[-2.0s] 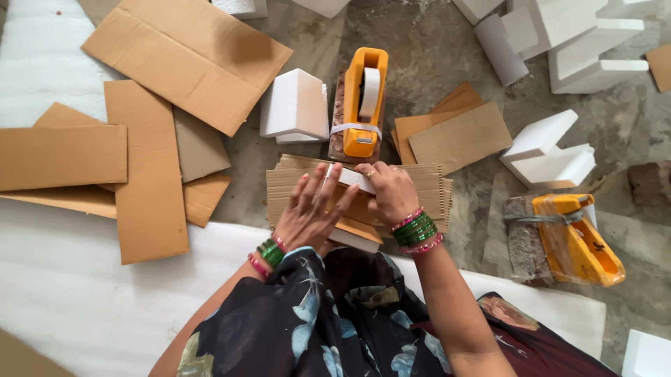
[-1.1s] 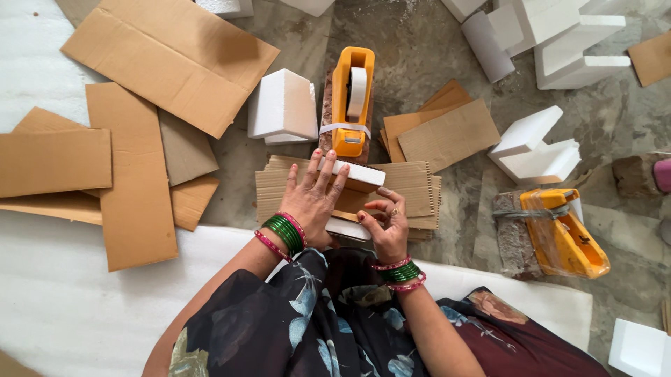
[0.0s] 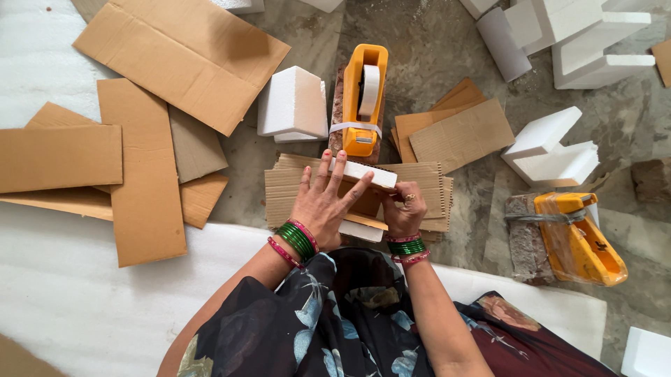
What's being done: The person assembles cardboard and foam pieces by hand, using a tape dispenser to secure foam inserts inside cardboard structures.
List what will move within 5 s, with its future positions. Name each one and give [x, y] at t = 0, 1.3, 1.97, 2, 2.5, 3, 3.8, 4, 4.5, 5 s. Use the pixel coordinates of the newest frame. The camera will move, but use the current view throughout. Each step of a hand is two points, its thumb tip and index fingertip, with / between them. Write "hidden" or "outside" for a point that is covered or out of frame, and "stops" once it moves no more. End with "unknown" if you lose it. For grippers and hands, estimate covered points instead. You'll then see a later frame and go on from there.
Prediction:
left hand: [335, 231]/[370, 170] [334, 233]/[369, 176] [330, 231]/[365, 174] [332, 230]/[364, 173] [338, 224]/[363, 166] [339, 226]/[363, 165] [338, 223]/[362, 171] [332, 228]/[357, 181] [334, 226]/[360, 182] [332, 232]/[361, 187]
right hand: [381, 190]/[389, 186] [348, 212]/[382, 165] [368, 192]/[378, 162] [368, 191]/[375, 161] [375, 119]/[374, 122] [388, 138]/[387, 138] [379, 184]/[386, 162] [396, 185]/[385, 177] [363, 152]/[364, 153] [363, 171]/[371, 160]

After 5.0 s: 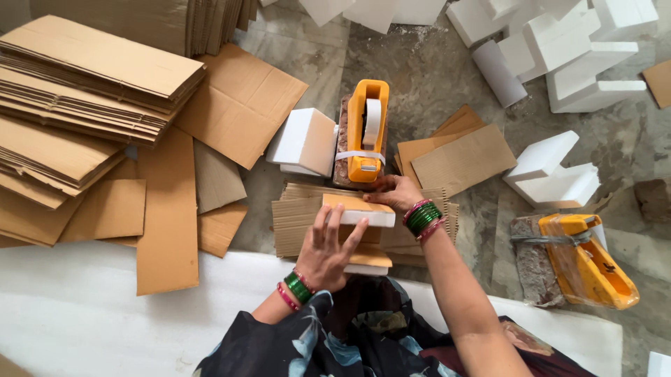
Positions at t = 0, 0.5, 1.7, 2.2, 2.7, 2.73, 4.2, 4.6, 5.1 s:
U-shaped white foam piece lined with cardboard: [359, 232] [374, 221] [367, 222] [368, 223] [367, 244] [367, 245] [369, 235] stops
left hand: [339, 258]/[365, 215] [354, 246]/[378, 196] [357, 221]/[355, 221] [332, 204]/[334, 204] [360, 189]/[344, 203] [361, 192]/[345, 204] [358, 177]/[354, 182] [358, 183]/[341, 165] [354, 205]/[342, 188]
right hand: [368, 198]/[375, 187] [387, 221]/[389, 189] [378, 206]/[386, 190] [379, 210]/[386, 195] [383, 217]/[382, 207] [382, 217]/[381, 206] [380, 214]/[383, 201] stops

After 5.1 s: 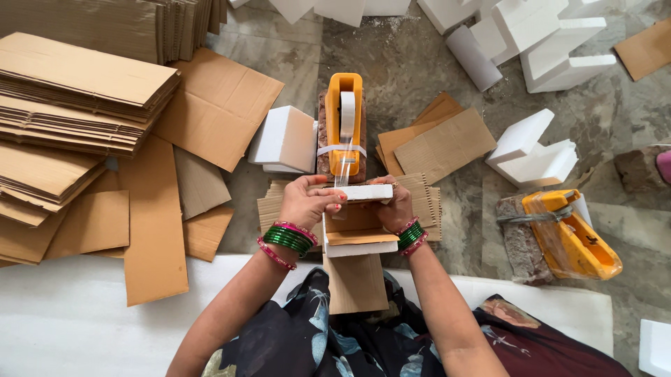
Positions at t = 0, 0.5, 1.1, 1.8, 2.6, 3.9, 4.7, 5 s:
U-shaped white foam piece lined with cardboard: [359, 220] [357, 217] [357, 218] [357, 218] [358, 227] [363, 220] [339, 225] [337, 214]
left hand: [341, 195]/[329, 178] [344, 200]/[346, 198] [340, 213]/[337, 209] [328, 217]/[320, 208] [345, 171]/[340, 180] [304, 230]/[302, 234] [326, 212]/[325, 184] [331, 197]/[345, 176]
right hand: [365, 202]/[370, 186] [365, 201]/[370, 185] [364, 200]/[371, 185] [367, 202]/[370, 187] [370, 209]/[375, 194] [379, 203]/[381, 188] [358, 283]/[366, 274] [394, 181]/[396, 177]

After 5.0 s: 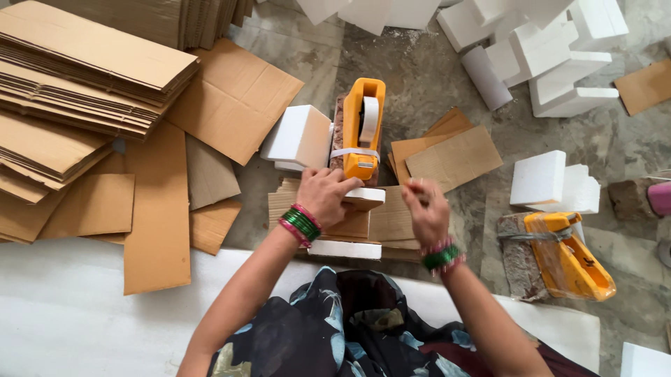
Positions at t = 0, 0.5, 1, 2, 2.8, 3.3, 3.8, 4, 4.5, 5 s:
U-shaped white foam piece lined with cardboard: [347, 222] [350, 219] [349, 218] [348, 229] [369, 218] [365, 215] [367, 216] [367, 212] [365, 229] [366, 218]
left hand: [343, 205]/[358, 185] [341, 201]/[347, 182] [338, 199]/[347, 183] [339, 209]/[350, 196] [378, 175]/[359, 155] [369, 163]/[367, 165] [352, 206]/[352, 203] [348, 200]/[347, 200] [365, 176]/[351, 182] [360, 178]/[346, 178]
right hand: [406, 194]/[407, 190] [375, 150]/[376, 152] [372, 214]/[373, 215] [361, 191]/[362, 186] [383, 206]/[387, 187] [378, 205]/[385, 186] [378, 207]/[385, 187] [379, 205]/[386, 187] [377, 215]/[387, 197] [376, 208]/[383, 190]

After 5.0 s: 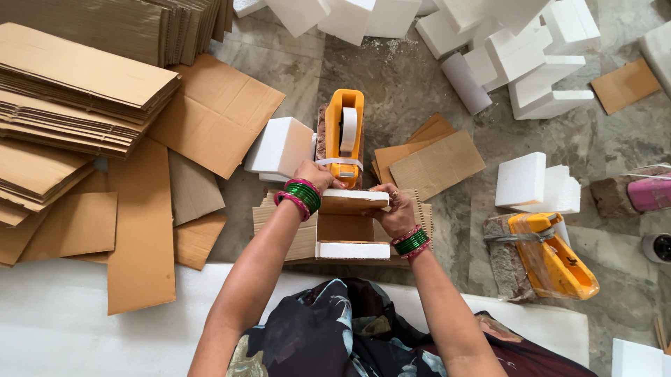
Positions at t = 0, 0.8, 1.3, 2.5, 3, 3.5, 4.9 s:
U-shaped white foam piece lined with cardboard: [353, 223] [350, 234] [347, 223] [352, 222] [351, 224] [354, 224] [348, 236]
left hand: [345, 184]/[333, 185] [304, 222]/[311, 211] [328, 207]/[329, 188] [338, 212]/[341, 190] [350, 219]/[338, 190] [342, 225]/[340, 194] [330, 224]/[328, 201]
right hand: [363, 213]/[369, 194] [371, 233]/[396, 221] [396, 223]/[394, 214] [350, 243]/[349, 242] [332, 251]/[351, 237] [341, 217]/[338, 217] [347, 172]/[352, 175]

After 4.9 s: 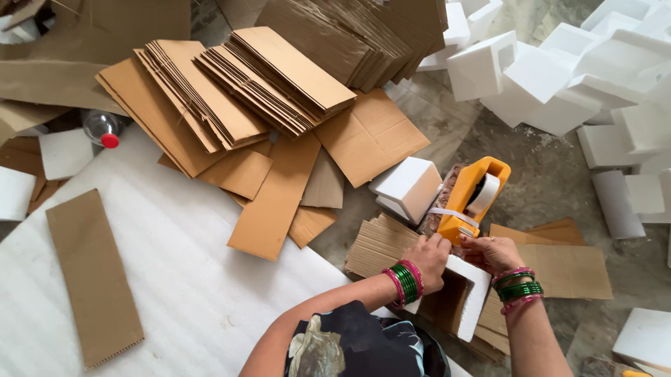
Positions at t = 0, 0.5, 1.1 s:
U-shaped white foam piece lined with cardboard: [449, 293] [450, 295] [525, 373]
left hand: [436, 273]/[444, 252] [435, 270]/[445, 253] [488, 334]/[504, 332]
right hand: [465, 238]/[467, 243] [460, 253]/[459, 253] [534, 357]/[526, 340]

